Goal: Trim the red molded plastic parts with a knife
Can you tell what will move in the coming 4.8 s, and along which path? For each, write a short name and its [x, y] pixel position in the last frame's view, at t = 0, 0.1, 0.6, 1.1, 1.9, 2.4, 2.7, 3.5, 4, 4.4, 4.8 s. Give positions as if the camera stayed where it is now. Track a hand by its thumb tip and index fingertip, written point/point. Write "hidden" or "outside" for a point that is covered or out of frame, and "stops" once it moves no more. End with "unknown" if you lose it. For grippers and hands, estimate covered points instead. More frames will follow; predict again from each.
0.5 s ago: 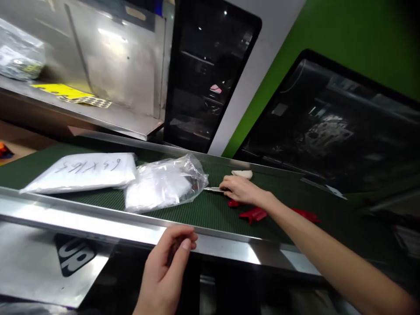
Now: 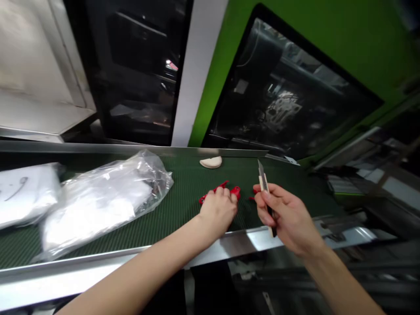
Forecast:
cream-handled trimming knife: [265, 192] [274, 204] [248, 242] outside outside outside outside outside outside outside outside
red molded plastic part: [231, 194] [231, 194] [221, 275] outside outside outside outside outside outside outside outside
left hand: [229, 209]/[233, 201] [229, 207]/[236, 200] [204, 301]/[239, 286] outside/[158, 311] outside outside outside outside outside outside outside
right hand: [263, 191]/[253, 189] [277, 195]/[262, 194] [253, 252]/[241, 248] outside outside outside outside outside outside outside outside

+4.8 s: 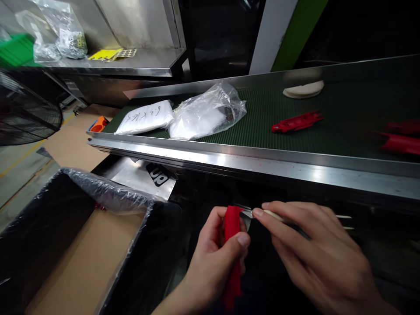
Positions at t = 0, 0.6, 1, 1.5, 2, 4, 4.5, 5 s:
cream-handled trimming knife: [289, 221] [293, 227] [298, 223] [300, 227] [303, 229] hidden [289, 214] [281, 218]
red molded plastic part: [232, 256] [233, 262] [244, 272] [237, 272] [240, 271] hidden [249, 136] [249, 136]
red molded plastic part: [297, 123] [297, 123] [297, 123] [297, 123] [297, 123] [277, 152] [233, 247] [228, 251]
left hand: [248, 231]/[242, 229] [237, 226]/[252, 228] [245, 243]/[263, 244] [236, 230]/[260, 240] [238, 228]/[275, 283] [286, 130]/[281, 103] [229, 216]/[238, 212] [224, 221]/[235, 217]
right hand: [280, 228]/[256, 213] [284, 240]/[262, 223] [289, 235]/[270, 218] [283, 241]/[261, 229] [284, 244]/[264, 229] unknown

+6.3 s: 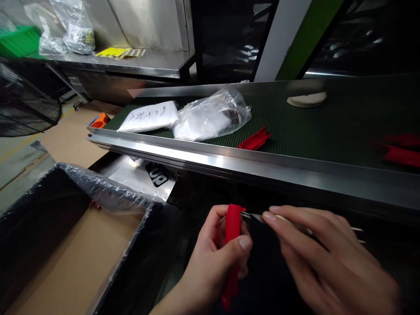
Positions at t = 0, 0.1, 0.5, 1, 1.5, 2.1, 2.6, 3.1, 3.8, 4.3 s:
cream-handled trimming knife: [299, 227] [299, 228] [301, 227] [300, 231] [301, 232] [307, 227] [316, 226] [320, 239] [285, 263] hidden
red molded plastic part: [232, 255] [233, 257] [238, 256] [239, 257] [244, 258] [244, 277] [248, 295] [232, 274] [226, 236] [222, 225]
left hand: [251, 236]/[242, 221] [253, 241]/[243, 225] [258, 246]/[248, 229] [241, 238]/[252, 231] [253, 246]/[259, 235] [240, 243]/[261, 264] [255, 275]/[293, 310] [237, 232]/[277, 249] [215, 202]/[234, 194] [209, 193]/[225, 183]
right hand: [289, 237]/[267, 221] [285, 235]/[262, 220] [286, 231]/[263, 216] [291, 245]/[267, 227] [287, 237]/[267, 221] [298, 246]/[270, 238] [306, 239]/[282, 228] [308, 249]/[289, 235] [280, 278]/[258, 265] unknown

